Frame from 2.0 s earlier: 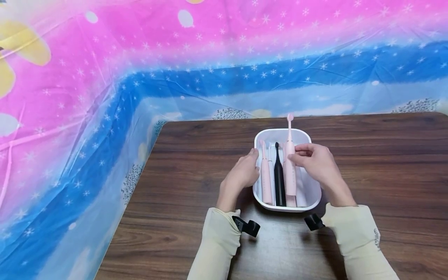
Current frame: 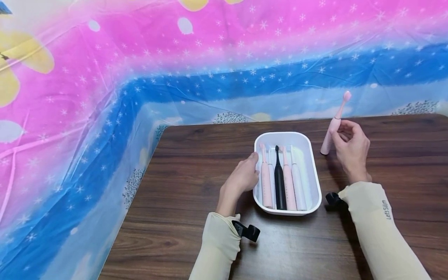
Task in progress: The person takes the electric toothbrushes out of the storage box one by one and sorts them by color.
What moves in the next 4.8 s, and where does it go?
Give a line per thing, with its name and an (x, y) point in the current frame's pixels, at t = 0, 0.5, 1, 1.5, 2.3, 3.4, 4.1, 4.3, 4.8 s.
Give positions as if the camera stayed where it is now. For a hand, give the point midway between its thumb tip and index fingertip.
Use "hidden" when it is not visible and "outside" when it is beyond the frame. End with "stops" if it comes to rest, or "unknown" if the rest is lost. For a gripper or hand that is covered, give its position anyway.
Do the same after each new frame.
right hand: (326, 126) (326, 129) (328, 130) (331, 128) (333, 125) (281, 141) (270, 159) (268, 161) (265, 164)

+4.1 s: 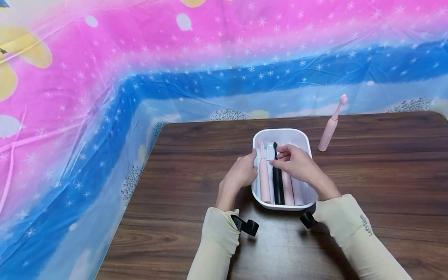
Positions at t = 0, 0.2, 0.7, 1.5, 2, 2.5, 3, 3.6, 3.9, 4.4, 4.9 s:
pink electric toothbrush: (264, 171) (264, 171) (264, 171) (264, 171) (263, 170) (264, 169) (271, 159) (296, 140) (310, 132) (333, 124) (358, 122)
right hand: (268, 155) (266, 157) (263, 161) (260, 164) (256, 169) (257, 167) (264, 158) (288, 141) (300, 135) (321, 129) (343, 127)

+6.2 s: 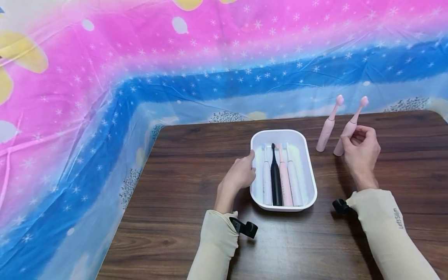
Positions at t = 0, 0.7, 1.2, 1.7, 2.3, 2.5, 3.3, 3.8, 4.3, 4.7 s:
right hand: (340, 131) (340, 135) (341, 134) (345, 130) (349, 129) (347, 129) (321, 133) (299, 138) (275, 150) (267, 158)

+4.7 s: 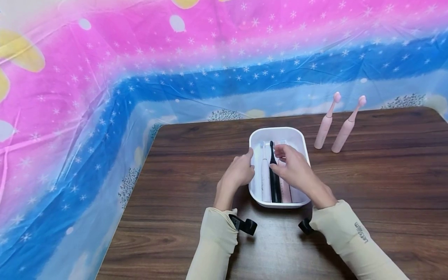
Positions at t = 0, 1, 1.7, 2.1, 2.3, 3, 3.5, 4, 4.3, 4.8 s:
white electric toothbrush: (266, 172) (266, 172) (262, 172) (261, 172) (260, 171) (258, 166) (265, 158) (271, 152) (279, 145) (296, 135)
right hand: (266, 155) (259, 170) (257, 173) (258, 174) (256, 173) (254, 167) (259, 159) (267, 152) (274, 148) (288, 140)

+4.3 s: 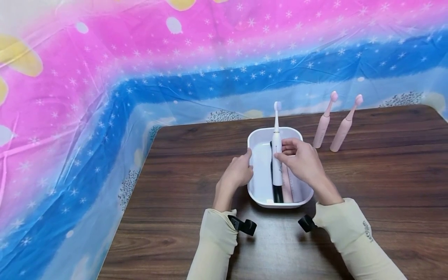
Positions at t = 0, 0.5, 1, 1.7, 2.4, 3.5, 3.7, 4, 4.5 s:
white electric toothbrush: (277, 145) (294, 134) (310, 126) (329, 120) (329, 129) (326, 137) stops
right hand: (272, 147) (286, 139) (300, 132) (318, 128) (319, 135) (317, 141) stops

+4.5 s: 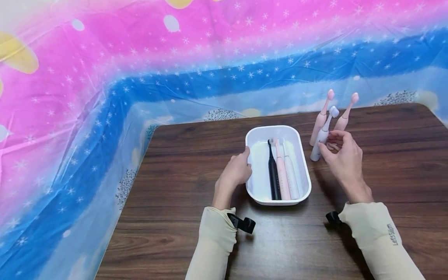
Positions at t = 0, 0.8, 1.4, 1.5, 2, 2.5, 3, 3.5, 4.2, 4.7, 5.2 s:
black electric toothbrush: (273, 170) (273, 170) (273, 170) (273, 170) (273, 170) (273, 170) (273, 170) (266, 171) (260, 171) stops
right hand: (316, 138) (318, 145) (299, 151) (296, 151) (282, 155) (271, 161) (266, 165) (260, 168) (256, 172) (254, 176) (254, 177)

